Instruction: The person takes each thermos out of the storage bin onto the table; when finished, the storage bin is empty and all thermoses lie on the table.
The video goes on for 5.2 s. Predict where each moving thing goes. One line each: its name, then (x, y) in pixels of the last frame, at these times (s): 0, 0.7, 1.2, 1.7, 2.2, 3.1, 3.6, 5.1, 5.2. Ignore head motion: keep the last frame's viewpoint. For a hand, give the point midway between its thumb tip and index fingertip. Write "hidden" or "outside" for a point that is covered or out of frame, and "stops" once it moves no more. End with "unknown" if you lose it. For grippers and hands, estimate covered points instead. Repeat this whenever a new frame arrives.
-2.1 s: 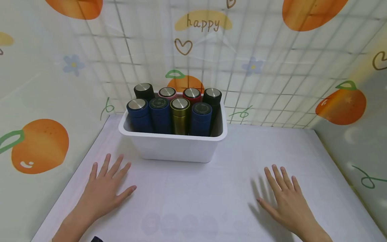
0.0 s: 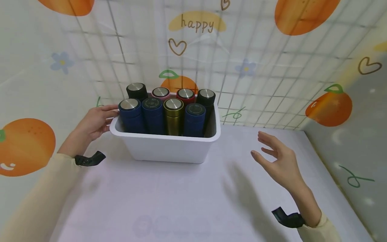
black thermos with silver lid: (206, 103) (206, 103) (206, 103) (206, 103) (206, 103) (206, 102) (205, 102) (208, 94) (208, 93)
right hand: (253, 144) (243, 123) (231, 106) (220, 97) (211, 95) (203, 96) (201, 98) (206, 80) (207, 77)

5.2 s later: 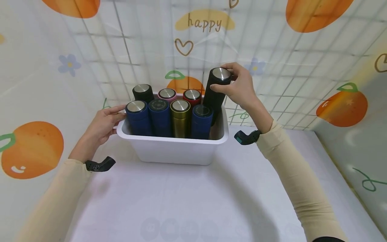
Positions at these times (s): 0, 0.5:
black thermos with silver lid: (216, 93) (222, 84)
right hand: (214, 78) (223, 63)

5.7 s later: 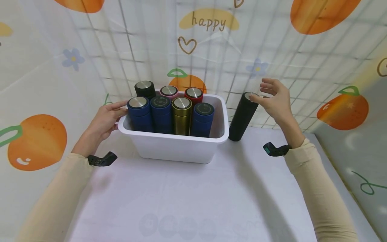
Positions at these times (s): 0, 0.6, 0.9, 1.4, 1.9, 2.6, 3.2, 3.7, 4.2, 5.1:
right hand: (254, 88) (245, 83) (235, 86) (222, 92) (213, 101) (202, 110) (200, 114) (199, 115) (197, 113) (200, 102)

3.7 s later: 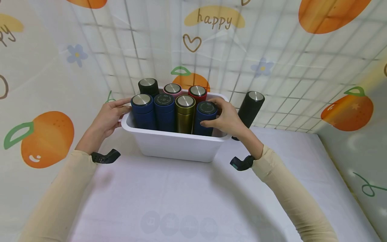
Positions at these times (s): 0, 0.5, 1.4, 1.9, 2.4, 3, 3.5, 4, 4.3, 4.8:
blue thermos with dark lid: (206, 118) (204, 118) (207, 113) (212, 108) (221, 98) (236, 87) (250, 90) (269, 99) (277, 106) (281, 117)
right hand: (202, 114) (200, 112) (204, 101) (210, 93) (222, 79) (240, 64) (258, 66) (279, 74) (286, 82) (290, 95)

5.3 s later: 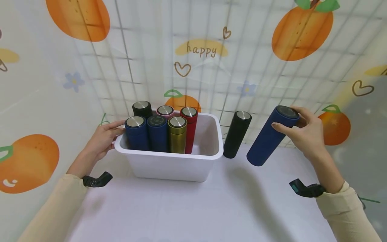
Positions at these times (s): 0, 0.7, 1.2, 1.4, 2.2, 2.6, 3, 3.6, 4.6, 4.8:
blue thermos with dark lid: (271, 136) (271, 137) (270, 137) (270, 137) (265, 137) (261, 137) (260, 137) (260, 137) (264, 132) (264, 132)
right hand: (279, 116) (278, 118) (277, 118) (274, 118) (269, 120) (266, 120) (264, 122) (266, 123) (265, 118) (257, 119)

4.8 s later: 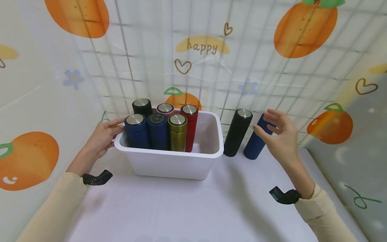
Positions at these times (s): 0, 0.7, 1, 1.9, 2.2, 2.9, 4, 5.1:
right hand: (258, 118) (236, 118) (227, 116) (207, 110) (202, 109) (194, 111) (187, 114) (194, 110)

